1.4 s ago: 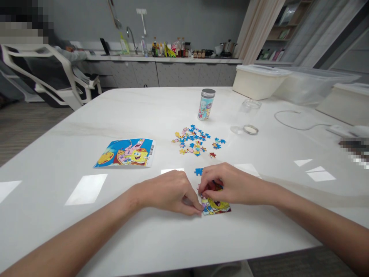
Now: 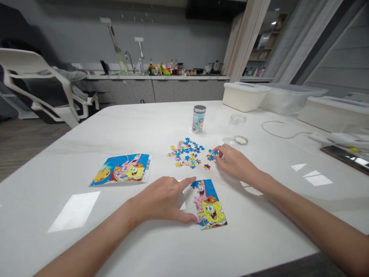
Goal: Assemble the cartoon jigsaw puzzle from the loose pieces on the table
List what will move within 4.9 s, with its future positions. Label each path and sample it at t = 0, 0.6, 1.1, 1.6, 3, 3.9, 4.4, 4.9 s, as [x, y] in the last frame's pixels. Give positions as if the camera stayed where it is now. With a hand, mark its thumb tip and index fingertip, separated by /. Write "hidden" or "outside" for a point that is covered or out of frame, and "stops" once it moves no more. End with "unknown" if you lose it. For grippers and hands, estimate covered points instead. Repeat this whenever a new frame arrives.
left hand: [198, 223]/[194, 180] [198, 221]/[194, 185] [197, 221]/[193, 186] [196, 220]/[194, 187] [174, 171]/[176, 166] [175, 167]/[176, 163] [176, 169]/[176, 165] [178, 169]/[176, 168]
right hand: [217, 155]/[213, 152] [205, 166]/[208, 154] [206, 163]/[205, 157] [205, 163]/[205, 161] [204, 168]/[201, 170] [203, 170]/[195, 169] [201, 173]/[194, 171] [200, 172]/[191, 169]

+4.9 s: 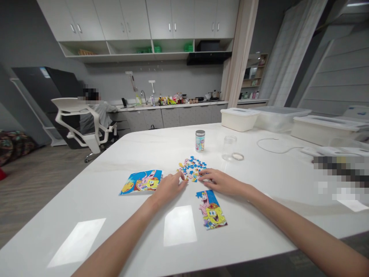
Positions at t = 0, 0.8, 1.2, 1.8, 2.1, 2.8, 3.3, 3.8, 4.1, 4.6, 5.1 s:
left hand: [186, 181]/[184, 181] [184, 182]/[184, 180] [184, 183]/[184, 180] [184, 182]/[184, 180] [183, 182]/[184, 179] [184, 182]/[184, 179] [185, 181]/[185, 180] [183, 180]/[183, 177] [183, 182]/[185, 180] [184, 182]/[185, 180] [156, 178]/[148, 178]
right hand: [204, 183]/[197, 181] [205, 181]/[201, 184] [206, 180]/[203, 181] [210, 178]/[207, 179] [210, 176]/[203, 178] [207, 178]/[202, 178] [205, 182]/[200, 184] [206, 176]/[200, 169] [205, 176]/[198, 171] [201, 173]/[197, 173] [202, 173]/[198, 174]

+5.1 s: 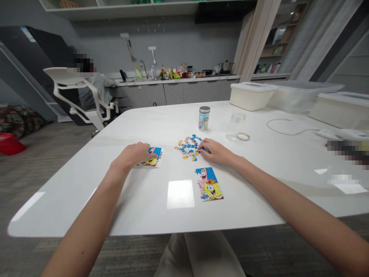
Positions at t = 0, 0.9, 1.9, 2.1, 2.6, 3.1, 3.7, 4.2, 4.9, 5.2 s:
cartoon reference picture sheet: [144, 158] [154, 165] stops
left hand: [156, 155]/[148, 154] [167, 159]/[158, 155] [169, 162]/[162, 151] [170, 157]/[163, 151] [171, 159]/[156, 160] [168, 148]/[149, 150] [157, 153]/[156, 158] stops
right hand: [202, 151]/[198, 152] [196, 156]/[191, 156] [205, 153]/[197, 154] [204, 156]/[199, 156] [203, 157]/[202, 157] [202, 153]/[200, 154] [203, 154]/[199, 156] stops

